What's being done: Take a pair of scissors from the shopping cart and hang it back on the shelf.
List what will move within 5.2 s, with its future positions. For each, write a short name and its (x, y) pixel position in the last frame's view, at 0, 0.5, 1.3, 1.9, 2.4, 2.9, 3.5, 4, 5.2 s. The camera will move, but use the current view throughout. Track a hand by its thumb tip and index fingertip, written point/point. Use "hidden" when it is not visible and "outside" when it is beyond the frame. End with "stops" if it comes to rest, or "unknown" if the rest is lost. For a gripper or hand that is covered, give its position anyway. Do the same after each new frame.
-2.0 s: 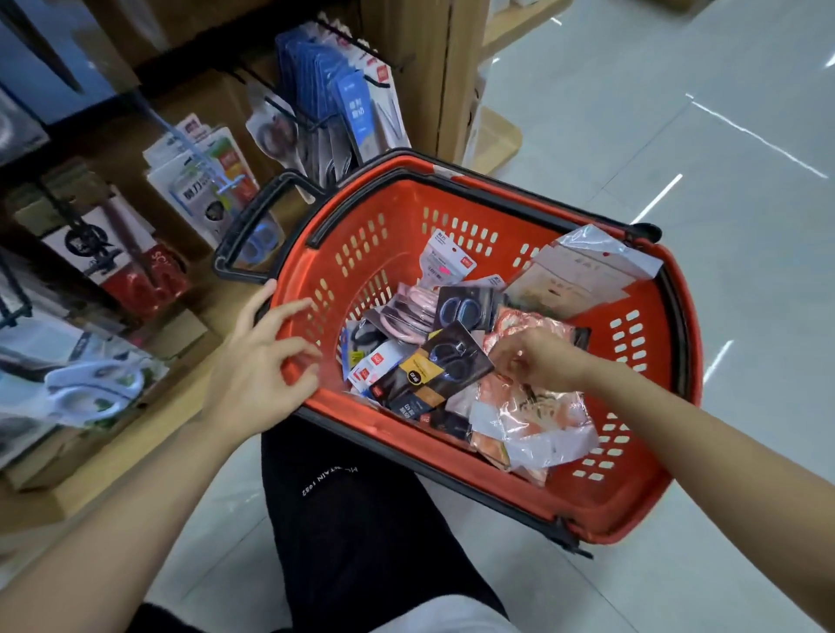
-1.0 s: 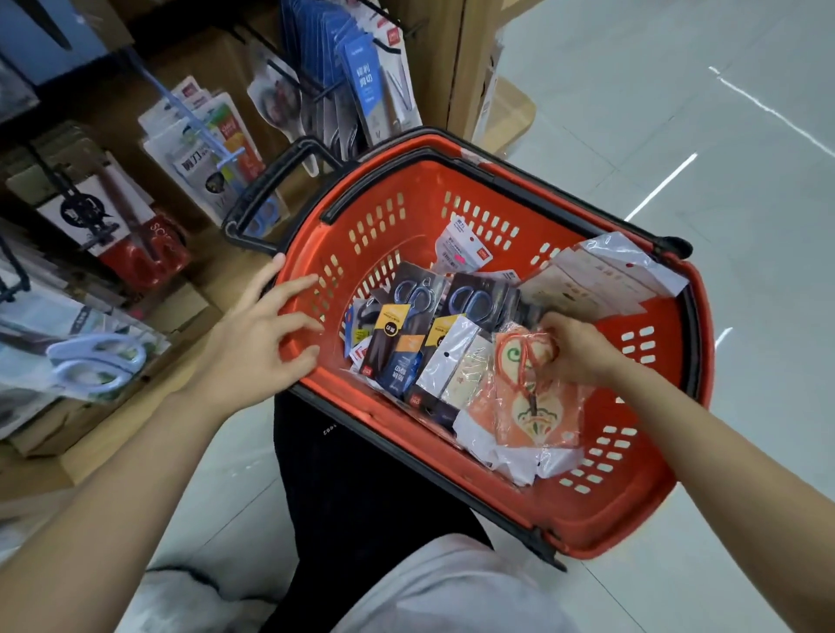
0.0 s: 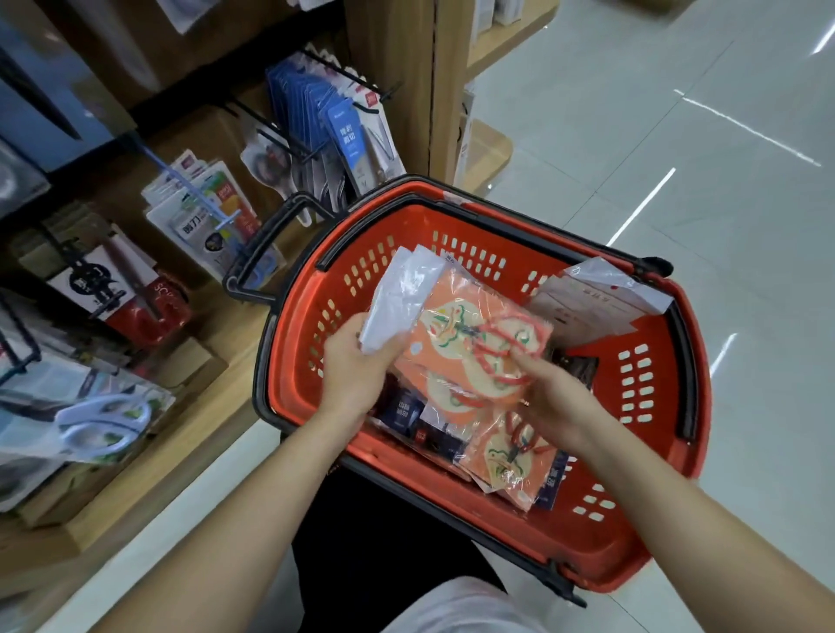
orange pack of red scissors: (437, 365) (413, 366) (286, 271) hidden hidden hidden hidden hidden hidden
orange pack of red scissors: hidden hidden (315, 271) hidden outside hidden outside outside hidden
orange pack of red scissors: (463, 333) (446, 346) (373, 279) hidden outside outside outside outside outside
left hand: (406, 338)/(396, 322) (413, 322)/(414, 306) (291, 287)/(279, 270) unknown
right hand: (506, 356)/(493, 357) (464, 357)/(467, 317) (386, 271)/(366, 259) outside outside outside unknown

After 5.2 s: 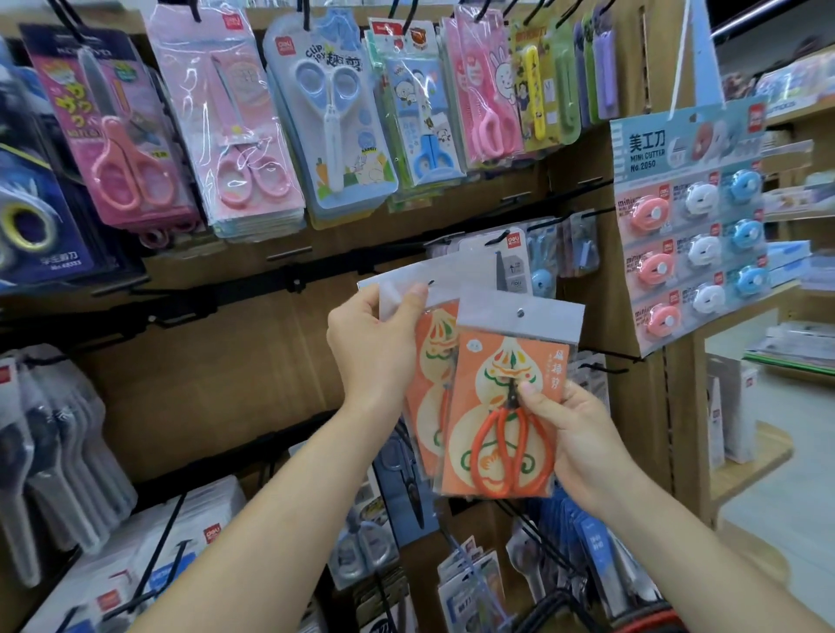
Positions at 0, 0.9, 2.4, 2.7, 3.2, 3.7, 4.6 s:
orange pack of red scissors: (438, 365) (447, 354) (370, 328) (370, 328) (370, 328) (370, 328) hidden
orange pack of red scissors: (506, 395) (544, 396) (542, 387) (494, 372) (469, 351) (456, 351) (442, 358)
left hand: (418, 278)/(398, 328) (403, 301)/(386, 287) (419, 439)/(420, 415) (413, 473)/(419, 443) (409, 477)/(414, 451) (390, 392)/(371, 377) (415, 275)/(412, 287)
right hand: (522, 385)/(508, 371) (555, 384)/(552, 381) (546, 373)/(551, 369) (503, 352)/(498, 344) (481, 323)/(474, 322) (468, 317)/(461, 326) (450, 276)/(441, 284)

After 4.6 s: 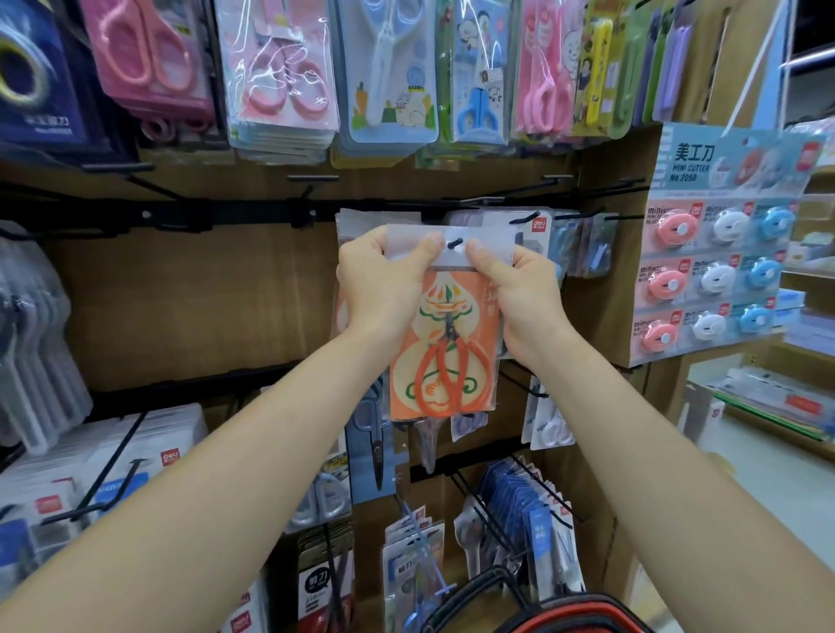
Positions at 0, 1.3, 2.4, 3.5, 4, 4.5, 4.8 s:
orange pack of red scissors: (446, 326) (376, 278) hidden hidden hidden hidden hidden
left hand: (438, 234)/(432, 246) (361, 432)/(343, 428) outside outside outside outside outside
right hand: (474, 244)/(462, 251) (367, 318)/(367, 260) outside outside outside outside outside

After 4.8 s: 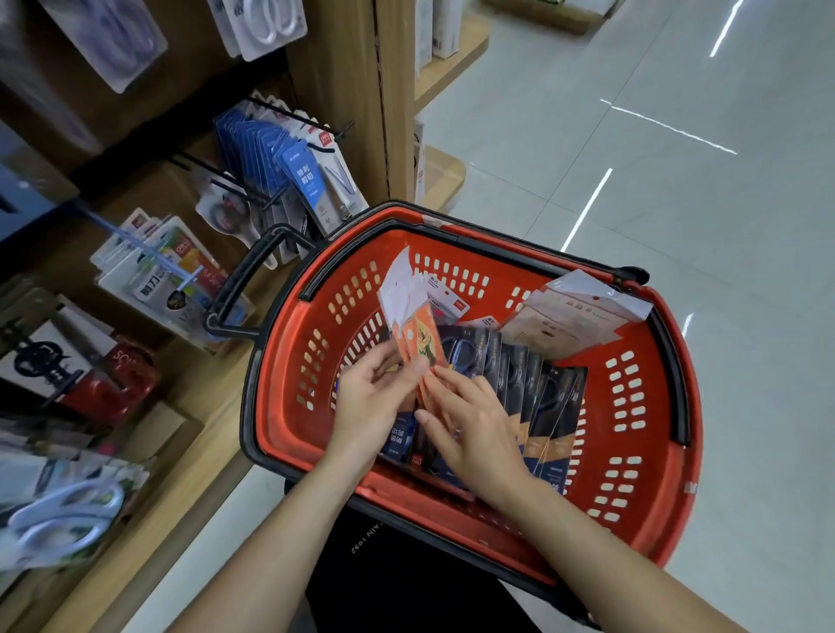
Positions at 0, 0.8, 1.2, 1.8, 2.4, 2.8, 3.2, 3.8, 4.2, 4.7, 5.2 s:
orange pack of red scissors: (407, 326) (349, 353) (338, 341) (372, 353) (358, 335) (248, 311) hidden hidden hidden hidden hidden
orange pack of red scissors: (420, 342) (358, 354) (348, 345) (386, 365) (380, 368) (304, 327) (77, 286) hidden hidden hidden hidden
orange pack of red scissors: hidden (431, 432) (471, 337) (412, 361) (403, 365) (320, 306) (131, 248) hidden outside outside outside
left hand: (419, 359)/(419, 343) (338, 354)/(342, 342) (329, 347)/(335, 337) (370, 357)/(380, 344) (351, 313)/(324, 281) (214, 241)/(215, 235) outside unknown
right hand: (420, 409)/(425, 372) (482, 435)/(486, 450) (506, 379)/(487, 378) (420, 396)/(416, 358) (390, 414)/(416, 334) (334, 275)/(339, 254) (114, 71)/(82, 53) unknown

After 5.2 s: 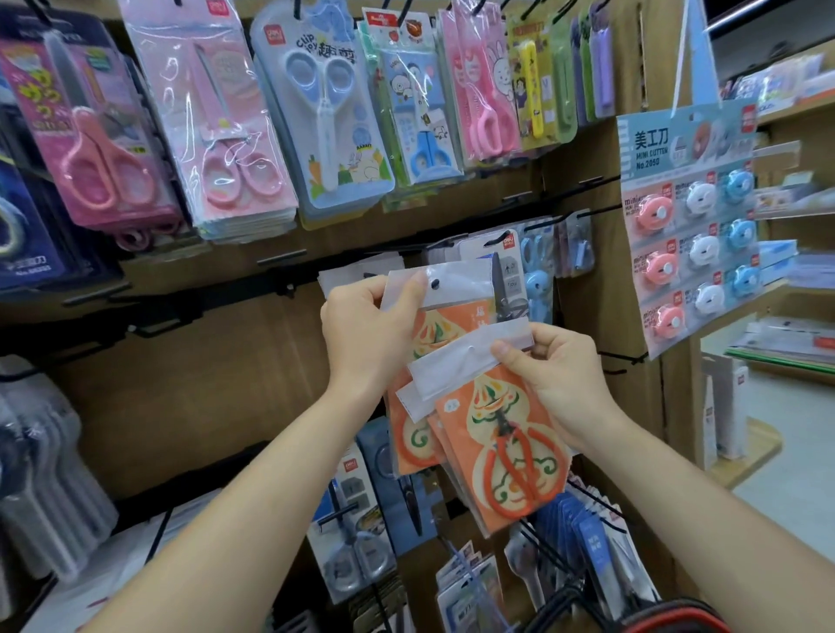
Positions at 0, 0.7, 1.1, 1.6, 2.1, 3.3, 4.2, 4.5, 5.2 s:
orange pack of red scissors: (437, 352) (447, 343) (384, 330) (391, 322) (391, 322) hidden hidden hidden hidden
orange pack of red scissors: (470, 444) (501, 450) (497, 446) (485, 437) (441, 406) (435, 356) (386, 338) (387, 336) hidden
orange pack of red scissors: (496, 424) (524, 438) (521, 433) (511, 422) (548, 447) (493, 421) (499, 388) (480, 367) (453, 357)
left hand: (414, 269)/(412, 314) (427, 309)/(418, 275) (379, 320)/(374, 266) (463, 383)/(463, 350) (429, 326)/(432, 331) (416, 305)/(403, 281) (379, 311)/(378, 269) (394, 293)/(411, 290) (410, 274)/(410, 281)
right hand: (499, 345)/(493, 334) (545, 363)/(535, 356) (540, 355)/(528, 348) (527, 343)/(517, 337) (521, 361)/(512, 350) (480, 333)/(478, 340) (500, 297)/(496, 300) (471, 278)/(470, 283) (455, 260)/(450, 271)

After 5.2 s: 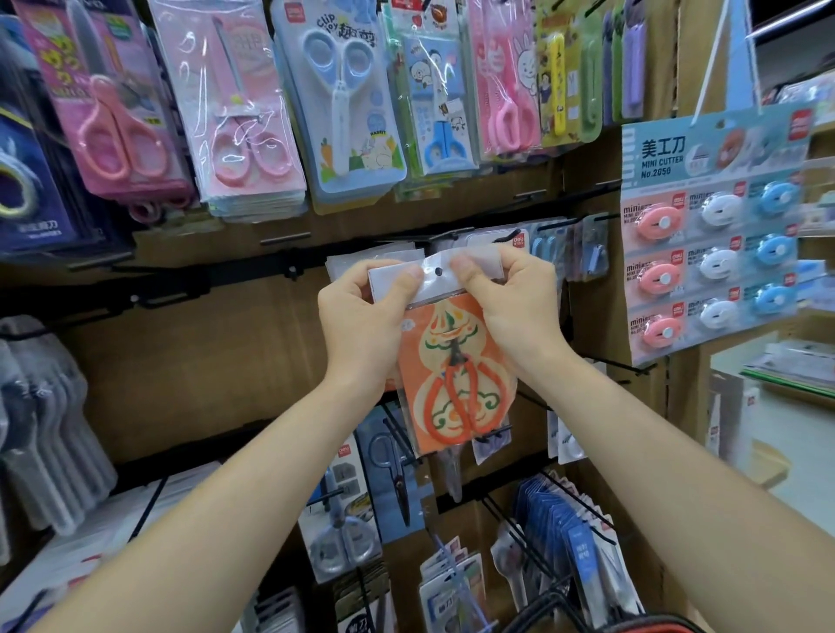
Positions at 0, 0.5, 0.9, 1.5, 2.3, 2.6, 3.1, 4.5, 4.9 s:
orange pack of red scissors: (450, 352) (431, 357) (403, 325) (380, 319) hidden hidden hidden hidden hidden
left hand: (413, 265)/(413, 273) (396, 272)/(396, 277) (366, 321)/(358, 311) (382, 501)/(363, 479) outside outside outside outside outside
right hand: (460, 255)/(454, 266) (426, 356)/(434, 315) (401, 381)/(388, 315) (375, 372)/(364, 319) outside outside outside outside outside

